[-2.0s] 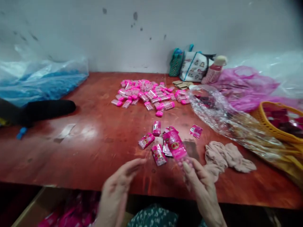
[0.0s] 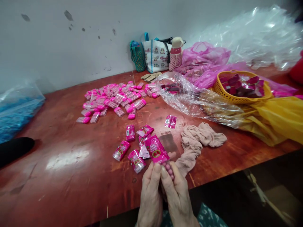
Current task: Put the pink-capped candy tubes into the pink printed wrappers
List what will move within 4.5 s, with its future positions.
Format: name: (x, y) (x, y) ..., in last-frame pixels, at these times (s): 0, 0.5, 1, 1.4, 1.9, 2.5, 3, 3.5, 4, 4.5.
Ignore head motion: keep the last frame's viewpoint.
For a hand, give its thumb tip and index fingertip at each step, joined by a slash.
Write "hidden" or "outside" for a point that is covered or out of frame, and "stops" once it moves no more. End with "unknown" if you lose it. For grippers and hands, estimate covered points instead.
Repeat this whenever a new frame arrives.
pink-capped candy tube: (167, 167) (166, 169) (160, 168) (161, 168) (165, 176) (161, 165) (158, 161) (157, 166) (160, 165) (155, 169)
pink printed wrapper: (157, 150) (167, 150) (163, 151) (165, 151) (173, 157) (162, 150) (159, 148) (154, 151) (150, 151) (145, 153)
left hand: (159, 164)/(166, 154) (171, 170)/(171, 163) (164, 166)/(159, 154) (167, 168)/(158, 154) (172, 175)/(163, 155) (165, 164)/(156, 151) (158, 160)/(157, 155) (152, 156)/(154, 154) (157, 155)/(161, 151) (154, 154)/(159, 152)
right hand: (163, 170)/(158, 176) (172, 156)/(166, 164) (168, 160)/(162, 161) (167, 162)/(160, 170) (163, 161)/(163, 172) (167, 161)/(161, 170) (160, 168)/(158, 158) (159, 174)/(157, 164) (161, 177)/(163, 164) (158, 178)/(159, 163)

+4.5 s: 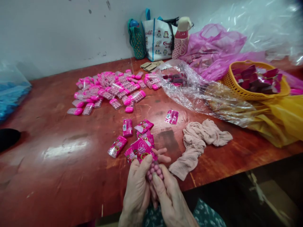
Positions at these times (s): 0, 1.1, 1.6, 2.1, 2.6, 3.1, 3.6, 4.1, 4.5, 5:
pink-capped candy tube: (154, 170) (154, 175) (157, 174) (151, 170) (154, 161) (153, 161) (172, 136) (180, 128) (176, 133) (175, 135)
pink printed wrapper: (143, 152) (144, 160) (147, 153) (149, 148) (152, 146) (153, 147) (174, 126) (180, 119) (177, 123) (176, 126)
left hand: (153, 154)/(159, 152) (152, 161)/(158, 154) (154, 166)/(157, 164) (151, 160)/(156, 168) (159, 166)/(160, 167) (158, 165)/(158, 166) (177, 145)/(171, 137) (185, 137)/(181, 138) (177, 138)/(174, 135) (174, 141)/(169, 138)
right hand: (158, 181)/(158, 163) (155, 185)/(153, 169) (164, 166)/(156, 162) (162, 167)/(156, 159) (165, 162)/(159, 164) (166, 163)/(159, 160) (176, 144)/(170, 131) (191, 128)/(188, 123) (180, 135)/(171, 140) (175, 134)/(167, 141)

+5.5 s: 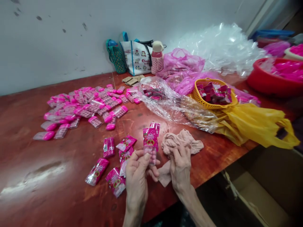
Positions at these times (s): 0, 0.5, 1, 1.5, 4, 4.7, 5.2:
pink-capped candy tube: (150, 153) (154, 152) (155, 153) (165, 146) hidden hidden hidden
pink printed wrapper: (150, 139) (154, 139) (156, 144) (166, 140) hidden hidden hidden
pink printed wrapper: (126, 143) (126, 143) (126, 143) (126, 143) (126, 143) (126, 144) (116, 158)
beige cloth: (181, 145) (184, 145) (184, 145) (184, 145) (181, 149) (179, 150) (179, 150)
left hand: (150, 154)/(149, 154) (156, 157)/(153, 153) (156, 157)/(150, 149) (157, 144)/(156, 143) (176, 176)/(178, 161) (123, 171)/(125, 164) (107, 164)/(107, 156)
right hand: (173, 153)/(169, 151) (158, 148)/(155, 155) (161, 148)/(157, 157) (167, 144)/(162, 143) (176, 154)/(174, 148) (122, 146)/(126, 143) (112, 163)/(115, 162)

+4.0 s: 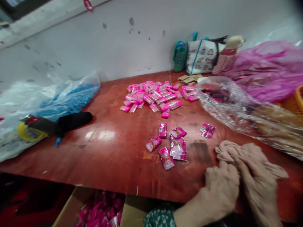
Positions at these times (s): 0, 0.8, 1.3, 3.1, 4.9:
pink printed wrapper: (178, 132) (178, 131) (173, 138) hidden (151, 137)
left hand: (231, 184)/(238, 171) (175, 151)/(177, 147) (171, 138)/(169, 133) unknown
right hand: (238, 163)/(233, 156) (178, 131)/(179, 131) (174, 139)/(174, 140) (180, 140)/(180, 140) (172, 119)/(169, 117)

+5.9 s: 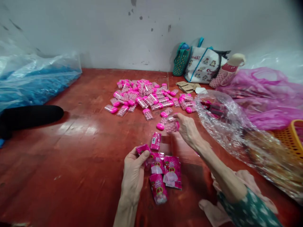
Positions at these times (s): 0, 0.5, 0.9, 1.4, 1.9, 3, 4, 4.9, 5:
pink printed wrapper: (143, 151) (147, 150) (145, 150) (146, 149) (147, 146) (164, 150) (172, 146) stops
pink-capped candy tube: (171, 126) (177, 140) (172, 145) (170, 143) (178, 145) (175, 166) (181, 161) stops
left hand: (150, 151)/(146, 148) (149, 147)/(146, 146) (146, 145)/(145, 145) (145, 145)/(144, 144) (145, 141)/(145, 140) (164, 145)/(163, 145) (176, 153)/(175, 152) (179, 156)/(179, 154) (178, 153)/(178, 153)
right hand: (178, 124)/(171, 119) (178, 136)/(174, 133) (168, 139)/(172, 130) (171, 143)/(168, 135) (174, 147)/(179, 150) (169, 169)/(170, 165) (177, 162)/(179, 156) (180, 162)/(180, 161) (179, 162)/(180, 160)

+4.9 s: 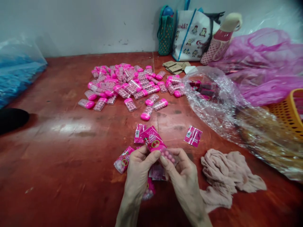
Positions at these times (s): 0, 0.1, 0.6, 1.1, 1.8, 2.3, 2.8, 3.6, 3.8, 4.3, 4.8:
pink printed wrapper: (153, 139) (154, 140) (154, 139) (158, 141) (164, 143) hidden hidden hidden hidden hidden hidden
pink-capped candy tube: (147, 113) (147, 113) (147, 113) (147, 113) (147, 113) (147, 113) (147, 113) (165, 131) (170, 141) (168, 143) (175, 147)
candy tube in pink wrapper: (124, 160) (124, 160) (124, 160) (124, 160) (124, 160) (124, 160) (124, 160) (126, 157) (125, 162) (121, 136) (130, 140)
left hand: (162, 151)/(161, 148) (159, 148)/(160, 148) (162, 148)/(163, 151) (163, 146)/(166, 154) (169, 152)/(174, 151) unknown
right hand: (163, 158)/(164, 156) (161, 158)/(164, 154) (165, 162)/(162, 155) (160, 157)/(160, 160) (164, 161)/(163, 164) (217, 175)/(213, 163) (168, 128)/(156, 120) (162, 140)/(166, 136) (168, 150)/(170, 146) (161, 141)/(163, 145) (146, 137)/(146, 133)

